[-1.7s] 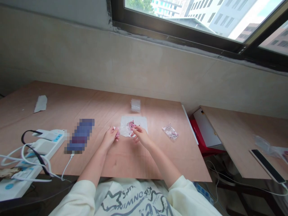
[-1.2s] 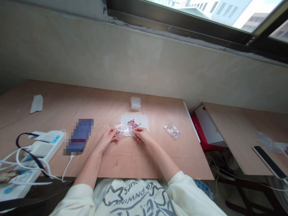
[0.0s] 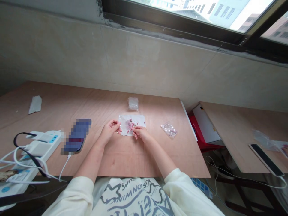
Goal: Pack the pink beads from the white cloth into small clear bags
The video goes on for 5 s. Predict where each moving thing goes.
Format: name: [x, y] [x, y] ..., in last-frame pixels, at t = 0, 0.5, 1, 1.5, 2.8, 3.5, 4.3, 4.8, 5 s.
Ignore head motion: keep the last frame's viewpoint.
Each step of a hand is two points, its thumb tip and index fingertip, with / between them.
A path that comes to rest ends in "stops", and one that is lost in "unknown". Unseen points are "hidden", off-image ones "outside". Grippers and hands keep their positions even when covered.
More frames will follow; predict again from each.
small clear zip bag: [126, 125] [128, 125] [118, 126] [123, 125] [130, 127] [131, 130] [131, 135] stops
left hand: [123, 123]/[120, 125] [124, 124]/[121, 125] [113, 125]/[111, 126] [118, 128]/[115, 128] [125, 121]/[124, 124] [129, 125]/[129, 128] [127, 127]/[127, 130] [126, 124]/[126, 126] [127, 126]/[127, 128]
right hand: [131, 128]/[132, 130] [133, 128]/[133, 129] [146, 121]/[146, 121] [139, 123]/[138, 123] [134, 122]/[136, 124] [136, 126]/[137, 126] [132, 128]/[134, 128] [134, 124]/[136, 124] [133, 126]/[135, 126]

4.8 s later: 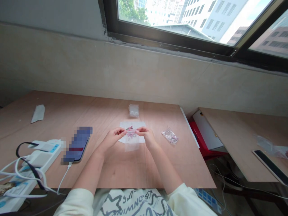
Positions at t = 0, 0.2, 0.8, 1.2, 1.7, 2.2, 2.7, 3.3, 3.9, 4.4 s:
small clear zip bag: [131, 140] [131, 142] [132, 142] [133, 142] [134, 140] [135, 114] [133, 109] hidden hidden hidden
small clear zip bag: [170, 136] [170, 136] [170, 136] [170, 136] [170, 136] [170, 136] [170, 136] [167, 135] [141, 133] [132, 140]
left hand: [128, 132]/[127, 134] [128, 134]/[128, 136] [132, 131]/[130, 135] [128, 133]/[126, 137] [128, 132]/[128, 135] [119, 136]/[120, 139] [119, 138]/[120, 141] [120, 138]/[121, 141] [127, 132]/[129, 129] [130, 139]/[131, 139]
right hand: [136, 132]/[137, 132] [134, 133]/[136, 134] [131, 132]/[133, 132] [134, 131]/[135, 133] [137, 128]/[138, 132] [138, 118]/[137, 118] [136, 107]/[136, 107] [165, 135]/[166, 133] [146, 130]/[143, 130] [134, 134]/[133, 135]

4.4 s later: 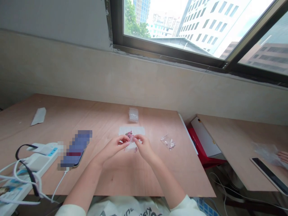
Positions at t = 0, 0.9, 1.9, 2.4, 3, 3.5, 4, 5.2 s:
small clear zip bag: [132, 145] [128, 149] [128, 143] [127, 144] [123, 141] [119, 142] [122, 140] [128, 138]
left hand: [130, 143]/[130, 143] [129, 147]/[127, 152] [127, 138]/[125, 143] [124, 142]/[123, 142] [119, 140]/[117, 143] [116, 140]/[115, 142] [119, 138]/[116, 141] [124, 133]/[121, 136]
right hand: [134, 139]/[132, 140] [128, 148]/[131, 151] [129, 143]/[130, 144] [133, 146]/[127, 139] [129, 138]/[130, 140] [127, 140]/[130, 142] [129, 140]/[131, 142] [131, 138]/[133, 141]

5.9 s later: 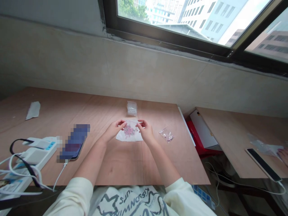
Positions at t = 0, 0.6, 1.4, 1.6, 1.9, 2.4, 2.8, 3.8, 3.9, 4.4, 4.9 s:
small clear zip bag: [131, 130] [130, 130] [132, 136] [132, 136] [132, 133] [131, 133] [130, 134] [132, 106] [131, 107] hidden hidden
small clear zip bag: [166, 135] [166, 135] [166, 135] [166, 135] [166, 135] [166, 135] [166, 135] [166, 135] [166, 135] [166, 135] [163, 129]
left hand: [128, 123]/[128, 124] [127, 122]/[124, 126] [132, 125]/[130, 129] [133, 125]/[133, 129] [131, 124]/[129, 128] [125, 126]/[125, 130] [125, 125]/[123, 129] [114, 133]/[115, 136] [114, 133]/[115, 136] [114, 133]/[115, 135] [115, 131]/[114, 133]
right hand: [137, 124]/[137, 122] [135, 122]/[135, 124] [131, 124]/[133, 126] [131, 125]/[134, 127] [133, 123]/[138, 126] [133, 124]/[137, 127] [134, 123]/[135, 127] [135, 104]/[135, 104] [135, 104]/[135, 105] [150, 121]/[152, 117] [164, 130]/[162, 130]

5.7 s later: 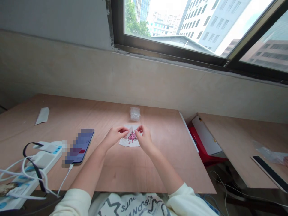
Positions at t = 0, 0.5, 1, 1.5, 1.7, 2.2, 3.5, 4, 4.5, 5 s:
small clear zip bag: [132, 133] [129, 137] [129, 134] [129, 138] [129, 136] [126, 136] [127, 134] [128, 134] [124, 133] [124, 131]
left hand: [129, 132]/[130, 133] [130, 135]/[129, 137] [129, 132]/[128, 132] [127, 135]/[129, 136] [125, 131]/[126, 129] [122, 136]/[120, 139] [124, 132]/[122, 134] [125, 130]/[123, 132] [121, 131]/[120, 133] [121, 129]/[120, 132]
right hand: [135, 131]/[136, 132] [129, 133]/[130, 136] [133, 133]/[134, 134] [130, 138]/[130, 137] [133, 137]/[128, 134] [133, 133]/[135, 134] [132, 137]/[134, 140] [133, 136]/[134, 139] [148, 118]/[151, 116] [148, 119]/[147, 120]

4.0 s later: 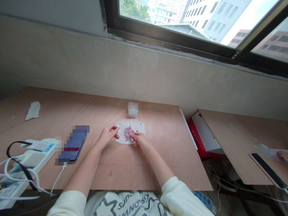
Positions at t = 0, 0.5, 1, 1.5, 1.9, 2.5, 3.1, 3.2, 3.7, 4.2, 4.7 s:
small clear zip bag: [125, 131] [120, 131] [120, 129] [121, 131] [130, 131] [131, 129] [130, 132] [130, 132] [130, 131] [130, 132] [130, 133]
left hand: [121, 128]/[119, 129] [117, 129]/[116, 130] [117, 127]/[116, 129] [118, 130]/[117, 131] [125, 136]/[124, 134] [131, 123]/[129, 123] [128, 125]/[127, 127] [128, 125]/[127, 125] [126, 123]/[124, 121] [128, 125]/[128, 128] [129, 127]/[128, 130]
right hand: [130, 134]/[131, 137] [147, 115]/[150, 112] [146, 116]/[146, 116] [136, 126]/[135, 127] [136, 126]/[136, 127] [136, 125]/[133, 122] [135, 126]/[136, 126] [135, 127]/[136, 128] [134, 125]/[135, 126] [134, 127]/[136, 128] [131, 128]/[134, 128]

